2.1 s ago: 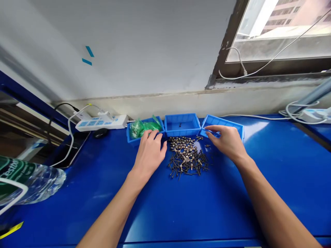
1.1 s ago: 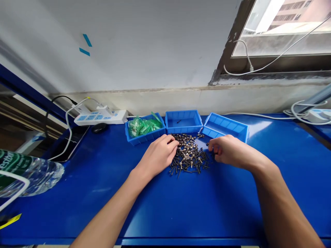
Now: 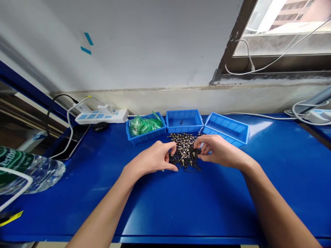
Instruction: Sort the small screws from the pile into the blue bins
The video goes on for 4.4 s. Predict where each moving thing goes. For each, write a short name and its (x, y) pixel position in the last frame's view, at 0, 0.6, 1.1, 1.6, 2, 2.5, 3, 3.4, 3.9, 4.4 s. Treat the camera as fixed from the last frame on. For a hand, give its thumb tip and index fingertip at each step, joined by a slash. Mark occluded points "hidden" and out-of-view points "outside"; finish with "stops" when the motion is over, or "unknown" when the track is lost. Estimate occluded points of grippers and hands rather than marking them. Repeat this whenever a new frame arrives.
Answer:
small black screw: hidden hidden (171, 149) (179, 145) (184, 144) hidden hidden hidden hidden hidden
small black screw: hidden hidden hidden hidden hidden hidden (165, 155) (177, 143) (183, 142) hidden
left hand: (178, 172)/(171, 159) (170, 158)/(164, 151) (172, 151)/(169, 148) (181, 146)/(171, 143) (183, 149)/(174, 144) (162, 180)/(162, 166) (159, 158)/(164, 156) (175, 143)/(174, 145) (178, 145)/(170, 152) (160, 167)/(161, 160)
right hand: (201, 155)/(196, 152) (198, 146)/(195, 146) (199, 139)/(196, 133) (180, 147)/(180, 144) (183, 146)/(184, 144) (190, 134)/(190, 123) (191, 134)/(191, 127) (181, 144)/(182, 140) (182, 141)/(181, 137) (188, 135)/(188, 121)

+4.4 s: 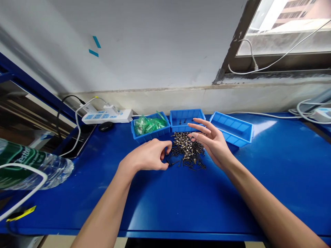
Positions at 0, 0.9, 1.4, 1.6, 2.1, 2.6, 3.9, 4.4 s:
small black screw: (170, 163) (180, 142) hidden hidden hidden hidden hidden hidden
small black screw: hidden hidden hidden (176, 160) (181, 148) (183, 145) hidden hidden
left hand: (165, 165)/(166, 159) (179, 142)/(177, 143) (174, 164)/(172, 165) (171, 162)/(173, 167) (178, 147)/(177, 150) (179, 146)/(179, 148) (178, 148)/(173, 147) (171, 148)/(172, 148)
right hand: (192, 134)/(192, 120) (182, 148)/(180, 144) (192, 134)/(198, 113) (193, 134)/(196, 115) (185, 145)/(182, 144) (186, 149)/(183, 146) (183, 149)/(180, 146) (194, 134)/(193, 118)

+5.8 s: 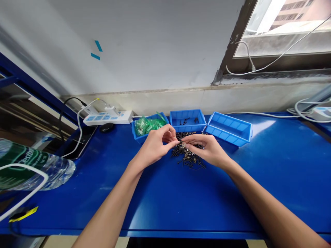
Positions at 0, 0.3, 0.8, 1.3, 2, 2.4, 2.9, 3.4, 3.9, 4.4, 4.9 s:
small black screw: hidden hidden hidden hidden hidden hidden hidden (173, 152) (180, 145) hidden hidden
left hand: (179, 142)/(175, 140) (181, 144)/(175, 141) (171, 148)/(173, 150) (172, 142)/(174, 145) (175, 150)/(173, 149) (172, 150)/(173, 154) (172, 146)/(171, 150) (171, 152)/(170, 154) (179, 145)/(177, 147) (169, 153)/(170, 155) (171, 152)/(170, 153)
right hand: (184, 146)/(180, 144) (184, 147)/(181, 144) (191, 135)/(190, 126) (187, 140)/(184, 135) (191, 133)/(192, 115) (193, 132)/(192, 119) (193, 133)/(191, 123) (193, 133)/(191, 123) (182, 148)/(180, 146) (192, 135)/(191, 120) (191, 135)/(189, 125)

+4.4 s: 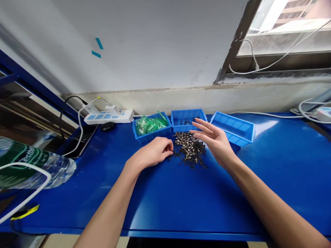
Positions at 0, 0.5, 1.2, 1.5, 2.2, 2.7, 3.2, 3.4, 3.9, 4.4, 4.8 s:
small black screw: hidden (173, 151) (182, 141) hidden hidden hidden hidden hidden hidden hidden hidden
small black screw: hidden hidden hidden hidden (175, 149) (182, 145) (188, 141) hidden hidden hidden hidden
left hand: (170, 153)/(171, 155) (173, 151)/(171, 153) (182, 141)/(179, 145) (179, 152)/(176, 149) (172, 152)/(175, 148) (181, 147)/(174, 139) (184, 152)/(175, 145) (173, 157)/(169, 154) (176, 155)/(171, 157) (172, 156)/(174, 154) (171, 153)/(173, 155)
right hand: (193, 135)/(193, 120) (193, 135)/(191, 124) (183, 148)/(182, 143) (188, 139)/(187, 132) (192, 136)/(191, 124) (185, 148)/(180, 142) (188, 143)/(186, 138) (194, 135)/(195, 116) (195, 134)/(194, 122) stops

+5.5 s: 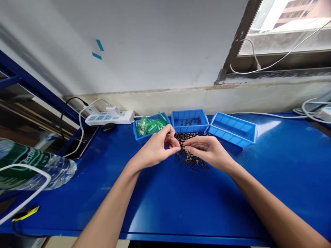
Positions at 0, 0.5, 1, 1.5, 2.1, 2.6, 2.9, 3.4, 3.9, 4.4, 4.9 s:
small black screw: hidden hidden (176, 155) (182, 146) hidden hidden hidden hidden hidden hidden hidden
small black screw: hidden hidden hidden hidden (175, 161) (182, 144) (187, 140) hidden hidden hidden hidden
small black screw: hidden hidden hidden hidden hidden hidden hidden hidden hidden (172, 142) (183, 147)
left hand: (180, 149)/(172, 140) (176, 158)/(177, 157) (175, 156)/(174, 159) (179, 146)/(178, 150) (171, 162)/(171, 163) (178, 145)/(178, 147) (178, 149)/(181, 149) (175, 146)/(178, 149) (171, 147)/(176, 147) (169, 146)/(174, 145) (181, 148)/(180, 143)
right hand: (185, 149)/(181, 147) (195, 135)/(193, 123) (196, 135)/(194, 128) (186, 148)/(183, 144) (195, 136)/(198, 116) (184, 149)/(181, 142) (188, 142)/(186, 137) (193, 137)/(192, 122) (192, 138)/(191, 127) (191, 139)/(188, 132) (185, 147)/(183, 144)

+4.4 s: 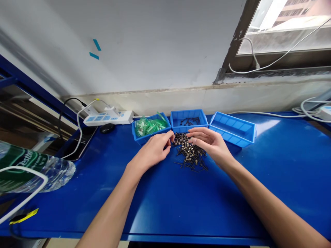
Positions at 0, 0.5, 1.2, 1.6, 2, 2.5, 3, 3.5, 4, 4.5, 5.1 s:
small black screw: (171, 143) (182, 147) hidden hidden hidden hidden hidden hidden hidden hidden hidden
small black screw: hidden hidden hidden hidden (177, 149) (182, 144) hidden hidden hidden hidden hidden
small black screw: hidden hidden hidden hidden hidden hidden (175, 153) (183, 147) hidden hidden hidden
left hand: (168, 147)/(173, 145) (180, 148)/(178, 144) (175, 150)/(180, 150) (176, 150)/(181, 150) (175, 150)/(176, 153) (179, 145)/(180, 147) (172, 154)/(173, 158) (178, 148)/(181, 150) (181, 154)/(186, 155) (178, 152)/(181, 155) (182, 146)/(180, 146)
right hand: (189, 140)/(187, 133) (184, 147)/(182, 144) (191, 137)/(189, 127) (193, 137)/(190, 128) (194, 137)/(191, 128) (183, 148)/(181, 145) (191, 137)/(190, 125) (184, 150)/(180, 147) (195, 138)/(193, 121) (193, 138)/(190, 129) (187, 148)/(185, 144)

